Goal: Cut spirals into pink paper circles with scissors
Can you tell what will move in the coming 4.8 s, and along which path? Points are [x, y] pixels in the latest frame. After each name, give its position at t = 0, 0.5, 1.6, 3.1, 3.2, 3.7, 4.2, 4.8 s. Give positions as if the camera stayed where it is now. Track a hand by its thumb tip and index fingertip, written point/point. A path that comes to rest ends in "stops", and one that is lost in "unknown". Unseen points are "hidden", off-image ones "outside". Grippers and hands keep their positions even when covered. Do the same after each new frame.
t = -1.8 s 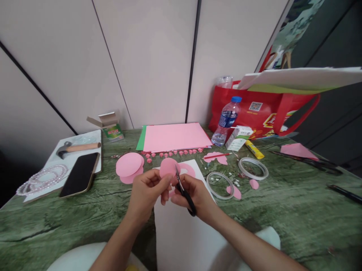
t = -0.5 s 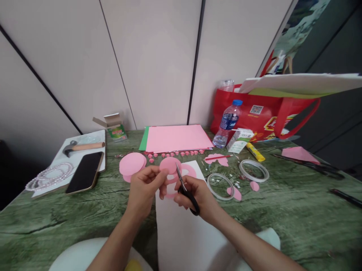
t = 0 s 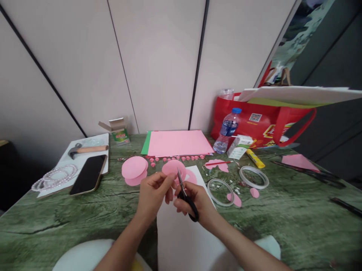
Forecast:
black-handled scissors: [186, 196] [188, 196] [186, 198] [183, 195] [183, 193] [183, 197] [137, 216] [184, 170]
pink paper spiral: [173, 172] [177, 174] [173, 175] [172, 178] [171, 177] [168, 186] stops
small pink paper disc: hidden hidden hidden hidden hidden [122, 160] [121, 158] [159, 164]
left hand: [175, 177]/[174, 188] [178, 180]/[176, 191] [171, 176]/[170, 186] [173, 178]/[168, 192] [172, 178]/[168, 192] [130, 160]/[133, 163] [132, 161]/[133, 159] [162, 171]/[162, 177]
right hand: [172, 202]/[178, 197] [175, 202]/[178, 190] [171, 203]/[178, 197] [170, 200]/[176, 196] [171, 197]/[177, 195] [170, 204]/[173, 187] [144, 214]/[140, 205] [180, 174]/[181, 165]

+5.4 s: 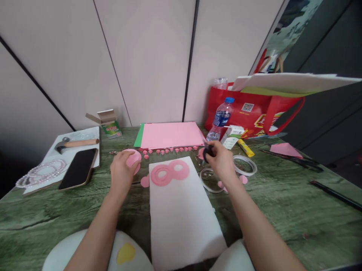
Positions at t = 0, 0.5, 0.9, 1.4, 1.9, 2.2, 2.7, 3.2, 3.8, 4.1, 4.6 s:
black-handled scissors: [208, 152] [222, 143] [197, 157] [180, 172] [190, 164] [194, 162] [194, 162] [179, 181] [182, 178] [180, 181] [179, 182]
small pink paper disc: [202, 154] [213, 158] [227, 164] stops
large pink paper circle: [132, 157] [128, 158] [126, 158] [137, 148] [155, 158] [152, 158] [149, 150] [157, 149] [159, 154] [157, 154] [156, 155]
left hand: [143, 162]/[141, 155] [131, 166]/[134, 166] [129, 165]/[131, 168] [132, 153]/[133, 154] [149, 162]/[150, 163] [146, 161]/[148, 163] [148, 154]/[149, 157] [157, 158]/[157, 158] [164, 164]/[164, 170] [164, 164]/[163, 172] [164, 166]/[164, 176]
right hand: [205, 154]/[205, 146] [212, 145]/[221, 136] [188, 162]/[194, 151] [179, 175]/[178, 167] [183, 161]/[187, 158] [185, 159]/[189, 157] [185, 159]/[187, 158] [167, 191]/[170, 178] [169, 189]/[171, 175] [169, 189]/[171, 178] [167, 187]/[172, 180]

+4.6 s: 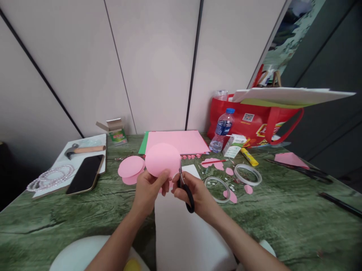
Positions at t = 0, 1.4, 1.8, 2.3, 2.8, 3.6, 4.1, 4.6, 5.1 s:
left hand: [169, 172]/[169, 181] [170, 172]/[168, 186] [170, 172]/[169, 186] [169, 171]/[169, 184] [173, 173]/[170, 187] [171, 172]/[171, 186] [175, 176]/[168, 193] [173, 173]/[168, 190] [174, 176]/[165, 194]

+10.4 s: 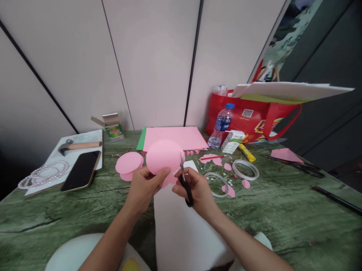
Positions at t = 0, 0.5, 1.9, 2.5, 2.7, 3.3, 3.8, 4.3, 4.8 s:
left hand: [170, 169]/[160, 183] [168, 167]/[166, 182] [170, 169]/[164, 179] [169, 169]/[163, 184] [171, 171]/[164, 185] [171, 170]/[163, 183] [168, 169]/[161, 181] [170, 170]/[165, 184] [173, 174]/[171, 184]
right hand: [170, 188]/[178, 179] [168, 190]/[175, 182] [171, 186]/[177, 177] [166, 193]/[174, 180] [167, 191]/[176, 171] [168, 190]/[177, 173] [169, 187]/[177, 173] [165, 193]/[175, 172] [167, 192]/[177, 169]

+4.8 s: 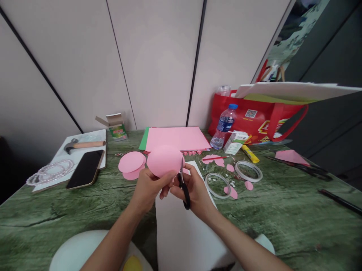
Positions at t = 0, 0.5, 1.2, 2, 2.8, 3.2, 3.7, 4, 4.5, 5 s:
left hand: [175, 173]/[173, 184] [174, 172]/[170, 185] [171, 169]/[167, 185] [172, 171]/[166, 185] [173, 171]/[164, 183] [174, 173]/[165, 184] [171, 171]/[164, 180] [169, 168]/[165, 176] [173, 172]/[166, 185] [173, 173]/[167, 186]

